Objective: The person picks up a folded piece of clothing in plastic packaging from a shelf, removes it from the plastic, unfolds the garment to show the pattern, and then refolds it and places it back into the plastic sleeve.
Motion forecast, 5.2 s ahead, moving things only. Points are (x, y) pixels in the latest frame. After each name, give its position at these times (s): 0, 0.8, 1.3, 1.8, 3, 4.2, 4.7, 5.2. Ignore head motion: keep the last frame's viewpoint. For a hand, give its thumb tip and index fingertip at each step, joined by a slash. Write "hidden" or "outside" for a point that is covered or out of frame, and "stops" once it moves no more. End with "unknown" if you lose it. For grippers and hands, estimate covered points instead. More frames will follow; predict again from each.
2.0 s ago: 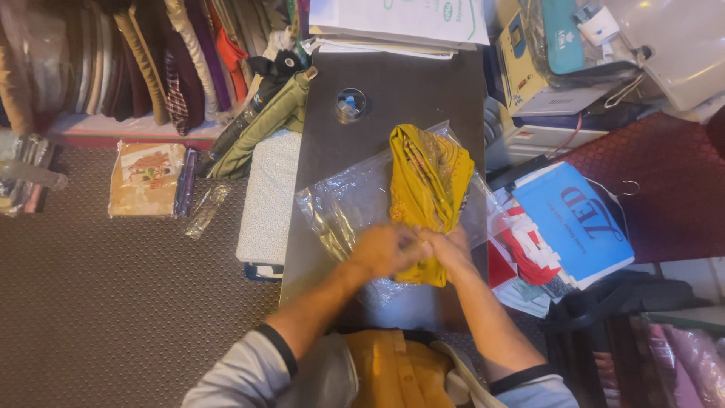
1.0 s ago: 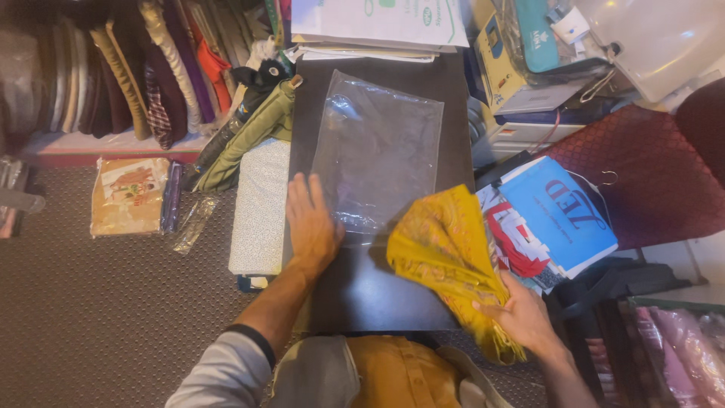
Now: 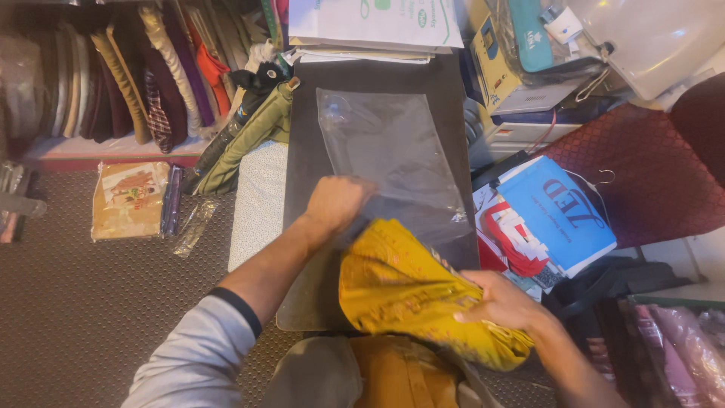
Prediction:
yellow patterned folded garment: (421, 295) (411, 238) (359, 188) (373, 191) (360, 171) (356, 207) (388, 204) (391, 191)
clear plastic sleeve: (391, 168) (376, 171) (360, 176) (372, 184) (363, 179) (357, 213) (386, 211) (391, 196)
left hand: (366, 196)/(363, 198) (379, 252)/(347, 225) (381, 265)/(372, 250) (360, 270)/(358, 256) (353, 282)/(348, 280) (317, 201)/(298, 171) (346, 194)/(335, 162) (359, 238)/(342, 206)
right hand: (453, 322)/(444, 300) (423, 267)/(433, 261) (386, 227)/(390, 185) (355, 242)/(369, 206) (361, 249)/(348, 201) (338, 204)/(366, 172) (355, 255)/(381, 210) (408, 299)/(424, 273)

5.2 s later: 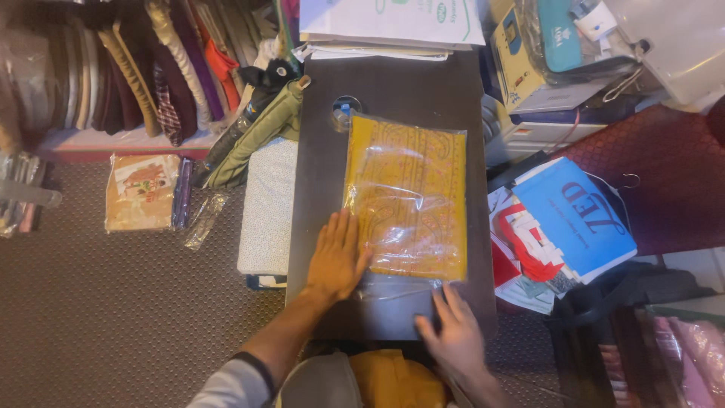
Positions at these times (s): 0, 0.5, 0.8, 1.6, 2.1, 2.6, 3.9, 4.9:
left hand: (372, 246)/(355, 213) (392, 194)/(396, 150) (409, 188)/(398, 153) (342, 279)/(344, 250) (420, 304)/(423, 294) (412, 316)/(413, 309) (403, 295)/(404, 283) (401, 280)/(403, 257)
right hand: (421, 311)/(438, 283) (391, 189)/(404, 154) (416, 197)/(434, 167) (453, 285)/(471, 260) (452, 287)/(472, 266) (432, 304)/(430, 291) (436, 287)/(438, 285) (447, 260)/(442, 266)

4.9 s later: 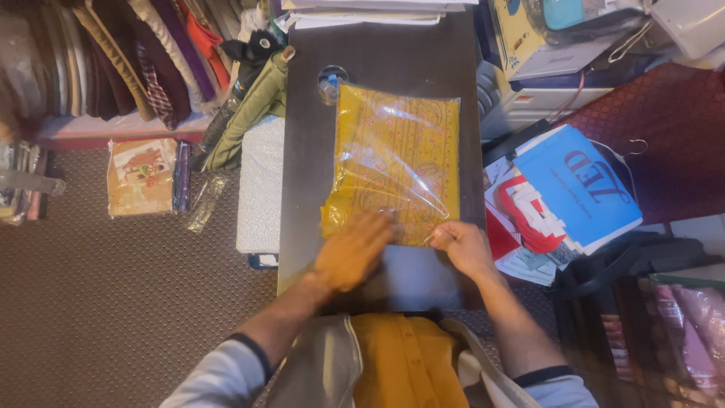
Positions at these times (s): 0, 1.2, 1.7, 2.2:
yellow patterned folded garment: (394, 167) (396, 153) (375, 202) (368, 213)
clear plastic sleeve: (394, 167) (396, 153) (372, 203) (368, 213)
left hand: (387, 252)/(389, 230) (392, 180)/(380, 190) (369, 139)/(361, 123) (318, 205)/(290, 183)
right hand: (435, 231)/(431, 238) (428, 221)/(441, 199) (442, 206)/(437, 209) (448, 282)/(448, 296)

